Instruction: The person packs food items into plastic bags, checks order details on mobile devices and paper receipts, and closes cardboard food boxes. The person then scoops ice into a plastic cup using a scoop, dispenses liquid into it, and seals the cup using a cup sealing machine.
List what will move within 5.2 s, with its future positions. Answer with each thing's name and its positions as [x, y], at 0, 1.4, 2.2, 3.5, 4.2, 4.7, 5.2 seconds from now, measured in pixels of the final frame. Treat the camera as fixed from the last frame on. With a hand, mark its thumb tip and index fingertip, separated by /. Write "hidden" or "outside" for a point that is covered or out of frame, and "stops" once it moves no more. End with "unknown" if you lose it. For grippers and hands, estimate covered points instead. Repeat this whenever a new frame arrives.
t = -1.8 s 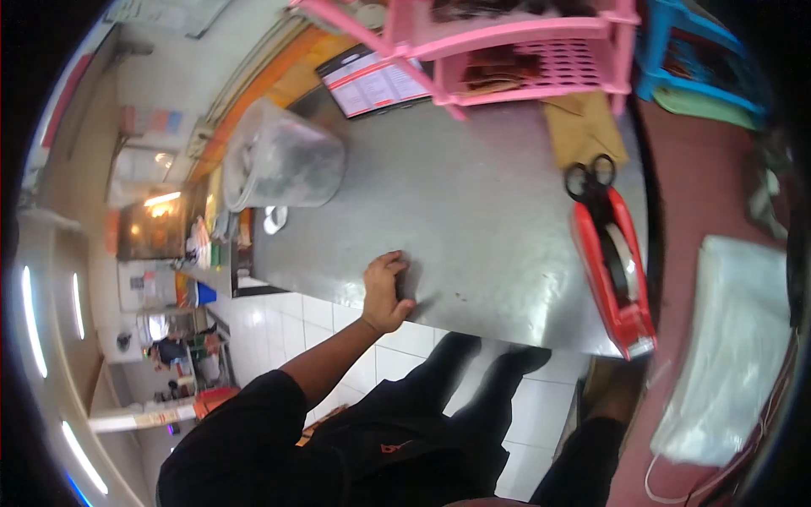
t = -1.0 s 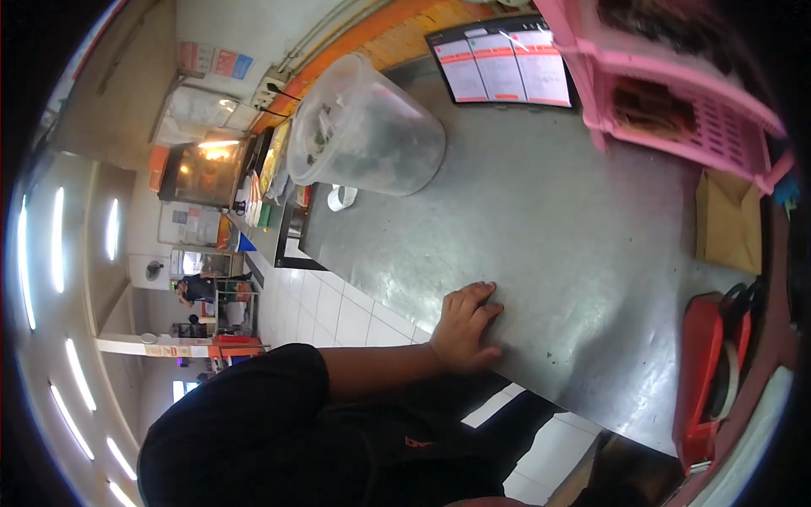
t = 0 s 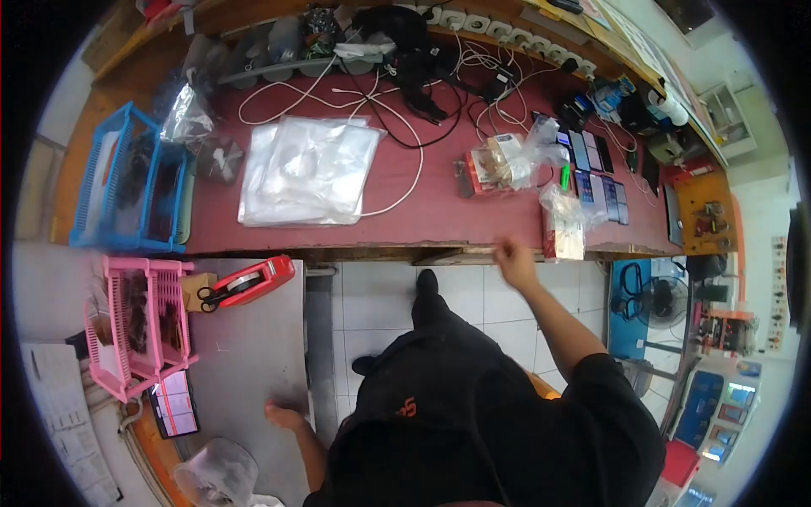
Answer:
cardboard food box in a knotted clear plastic bag: [564, 231] [507, 235] [264, 396] [262, 403] stops
left hand: [266, 400]/[267, 394] [267, 418]/[261, 418] [202, 427]/[191, 438] [207, 417]/[189, 425] stops
right hand: [493, 250]/[496, 241] [532, 232]/[524, 228] [258, 399]/[264, 380] [235, 348]/[238, 338] stops

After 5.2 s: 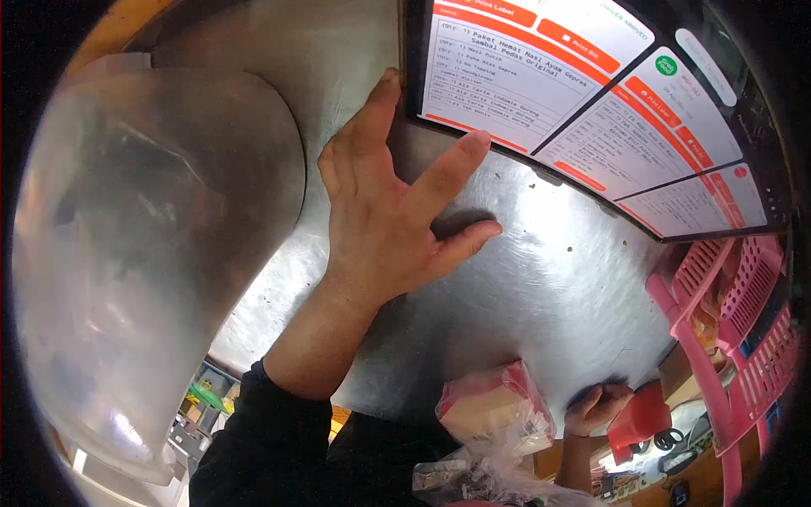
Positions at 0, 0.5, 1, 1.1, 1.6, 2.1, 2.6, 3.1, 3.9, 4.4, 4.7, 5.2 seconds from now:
cardboard food box in a knotted clear plastic bag: [494, 411] [494, 411] [494, 411] [494, 411] [494, 411] [494, 411] [494, 411] [494, 411] [494, 411] [494, 411] [526, 465] [533, 502]
left hand: [483, 222]/[481, 134] [481, 222]/[493, 136] [495, 223]/[488, 133] [501, 224]/[495, 134] [498, 217]/[486, 105] [492, 220]/[473, 103] [485, 218]/[480, 114] [484, 218]/[471, 119] [491, 218]/[439, 137] outside/[493, 484] outside/[549, 502] outside
right hand: [601, 383]/[604, 386] [600, 383]/[603, 386] [599, 382]/[607, 383] [598, 383]/[607, 383] [600, 383]/[609, 384] [598, 383]/[604, 385] [599, 383]/[602, 386] [599, 383]/[604, 385] [599, 383]/[605, 385] [597, 432]/[603, 430] [523, 500]/[531, 498] outside

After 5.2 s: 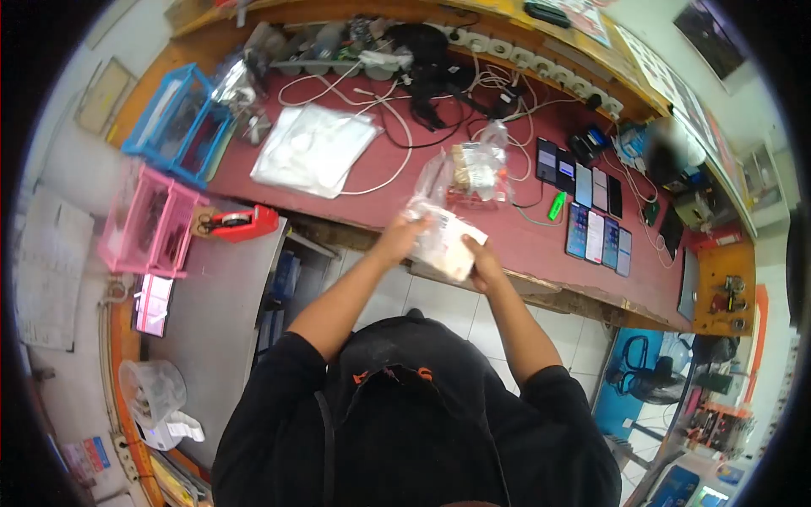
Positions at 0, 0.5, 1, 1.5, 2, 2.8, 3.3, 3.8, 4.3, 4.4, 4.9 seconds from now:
cardboard food box in a knotted clear plastic bag: [444, 241] [523, 237] [523, 237] [525, 234] [655, 253] [693, 208] [628, 228] [612, 234] [623, 236] [633, 232] [656, 232]
left hand: [429, 216]/[433, 210] [392, 300]/[394, 295] [329, 339]/[329, 342] [527, 244]/[522, 220] [660, 263]/[660, 248] [706, 228]/[706, 218] [615, 217]/[610, 213] [586, 236]/[581, 235] [608, 251]/[605, 240] [626, 251]/[624, 239] [678, 231]/[663, 216]
right hand: [462, 234]/[467, 229] [570, 259]/[570, 259] [491, 374]/[481, 383] [610, 340]/[603, 333] [698, 282]/[690, 251] [715, 223]/[714, 194] [662, 217]/[659, 209] [653, 224]/[650, 218] [652, 226]/[649, 222] [655, 226]/[652, 217] [661, 239]/[657, 228]

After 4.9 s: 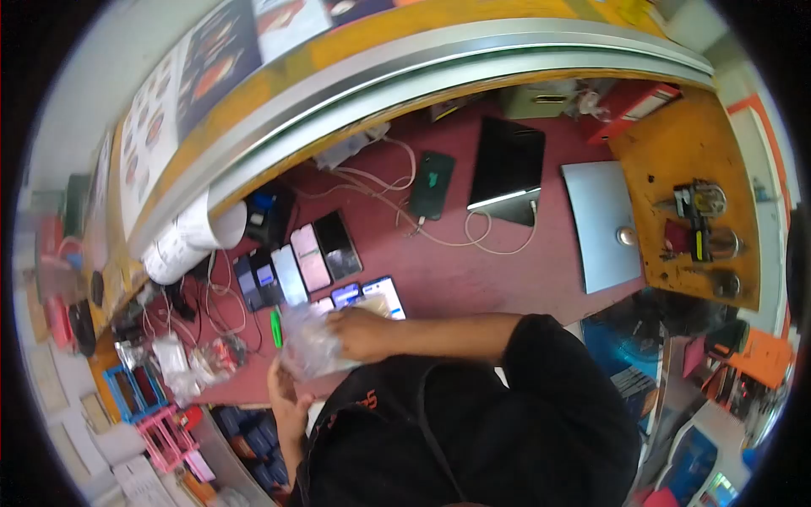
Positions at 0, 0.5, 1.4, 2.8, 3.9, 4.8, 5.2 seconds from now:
cardboard food box in a knotted clear plastic bag: [340, 335] [454, 282] [453, 285] [453, 285] [436, 287] [439, 291] [431, 295]
large black smartphone: [337, 245] [337, 245] [332, 240] [239, 304] [333, 240] stops
left hand: [303, 381]/[288, 353] [319, 422]/[332, 423] [251, 422]/[252, 420] [267, 360]/[264, 355] [326, 346]/[307, 311] [326, 362]/[318, 337] [318, 361]/[309, 340]
right hand: [340, 352]/[324, 342] [448, 286]/[445, 283] [327, 270]/[350, 240] [249, 336]/[235, 295] [382, 311]/[381, 294] [427, 324]/[431, 313] [429, 324]/[429, 314]

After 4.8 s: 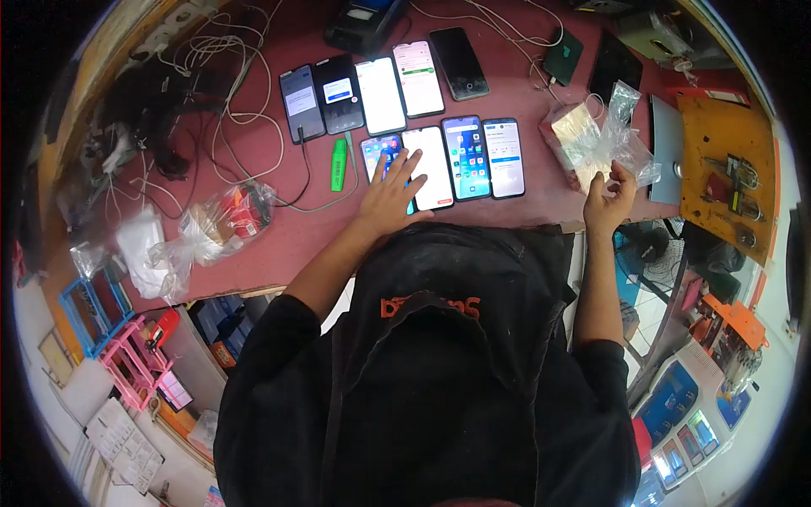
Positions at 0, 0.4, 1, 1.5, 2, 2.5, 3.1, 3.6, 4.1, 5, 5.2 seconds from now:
cardboard food box in a knotted clear plastic bag: [582, 147] [582, 147] [580, 147] [580, 147] [591, 150] [595, 139] [594, 140] [682, 168] hidden hidden hidden
left hand: [429, 208]/[421, 173] [419, 205]/[408, 176] [426, 224]/[426, 206] [422, 200]/[408, 167] [433, 112]/[386, 67] unknown
right hand: [599, 170]/[613, 159] [609, 169]/[619, 158] [613, 173]/[619, 166] [625, 176]/[648, 184] [607, 157]/[625, 139] [606, 147]/[610, 136] [605, 147]/[613, 133] [701, 159]/[700, 137] unknown

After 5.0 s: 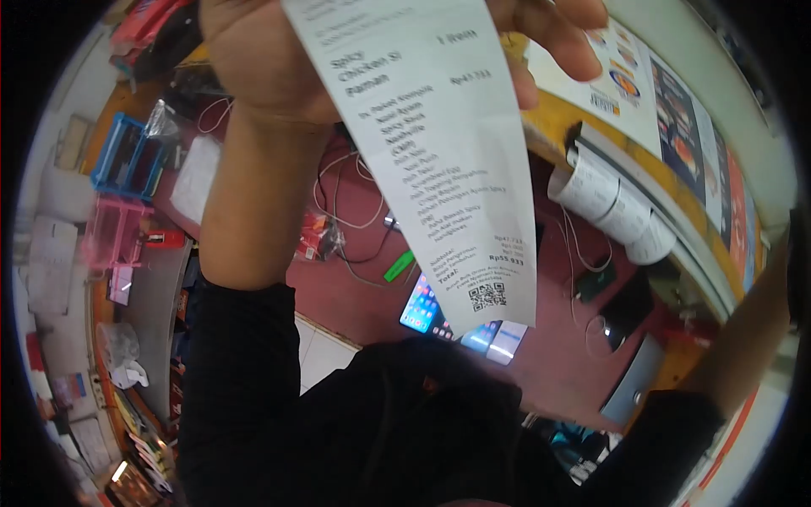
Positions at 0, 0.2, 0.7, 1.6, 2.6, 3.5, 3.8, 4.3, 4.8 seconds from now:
long white printed receipt: [437, 139] [419, 254] [402, 416] outside [169, 352] hidden hidden hidden hidden
left hand: outside [210, 117]/[299, 141] [417, 386]/[415, 370] outside [169, 373]/[154, 361] [219, 421]/[225, 425] [209, 469]/[218, 468] [199, 495]/[203, 492] [132, 447]/[130, 447]

